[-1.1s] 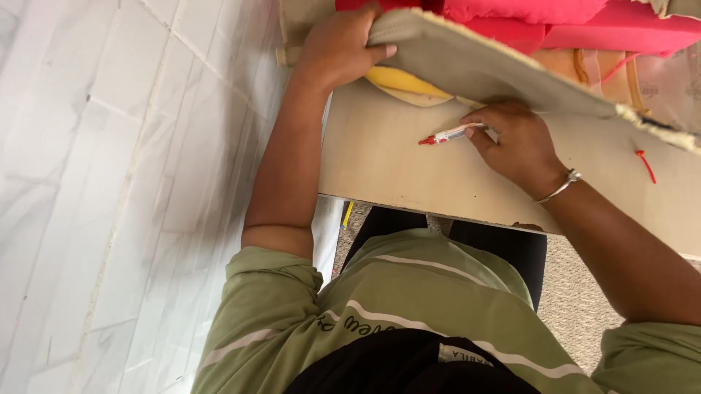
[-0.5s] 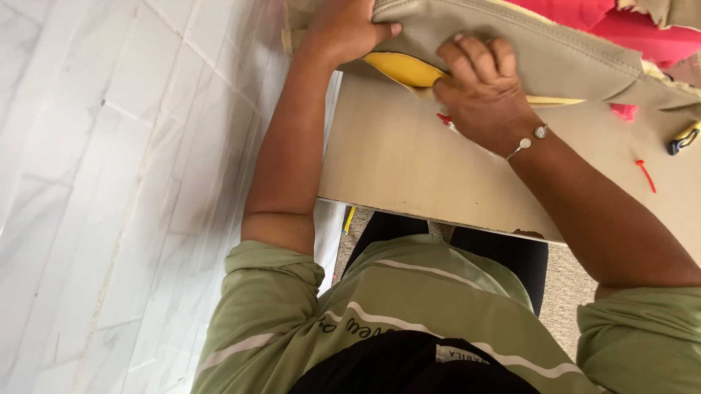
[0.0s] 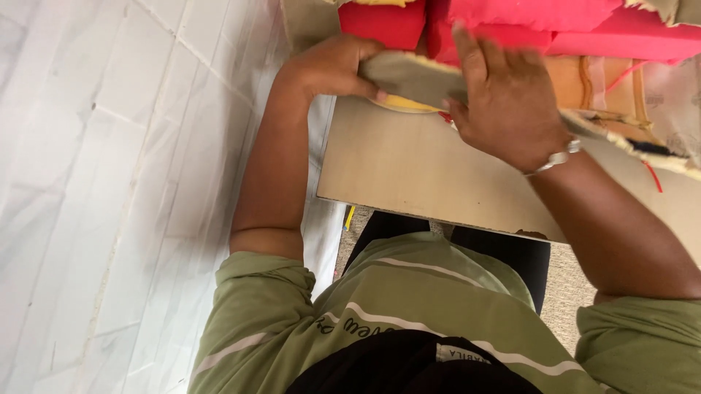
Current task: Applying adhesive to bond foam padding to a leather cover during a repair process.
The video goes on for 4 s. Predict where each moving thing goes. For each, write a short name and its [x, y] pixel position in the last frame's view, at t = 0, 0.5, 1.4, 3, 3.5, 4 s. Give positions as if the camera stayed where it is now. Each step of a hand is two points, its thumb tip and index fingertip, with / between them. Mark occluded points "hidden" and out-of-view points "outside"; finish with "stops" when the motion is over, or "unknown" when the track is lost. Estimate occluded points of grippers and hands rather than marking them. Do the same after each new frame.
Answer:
beige leather cover with foam lining: [482, 93] [480, 118] [481, 115] hidden hidden [518, 14]
white glue tube with red nozzle: [450, 120] hidden hidden [482, 136] [612, 163] [612, 163]
left hand: [383, 101]/[387, 76] [400, 88]/[390, 98] [397, 120]/[387, 102] unknown
right hand: [445, 104]/[460, 25] [420, 98]/[422, 102] [438, 179]/[434, 130] [498, 147]/[490, 134] outside outside

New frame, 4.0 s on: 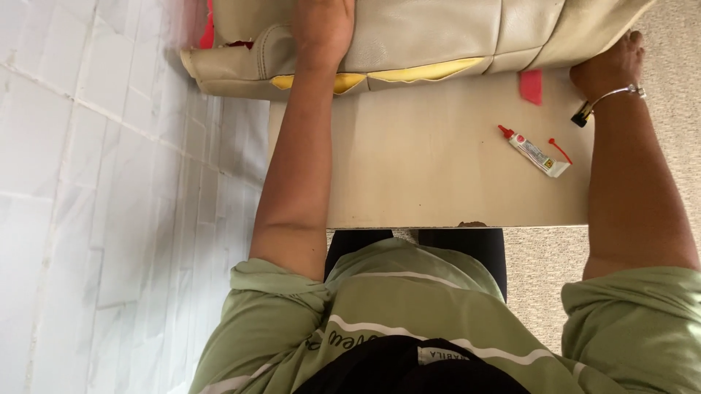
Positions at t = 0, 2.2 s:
beige leather cover with foam lining: [422, 42] [398, 109]
left hand: outside [455, 6]/[455, 31]
right hand: [590, 66]/[604, 33] [462, 7]/[450, 34]

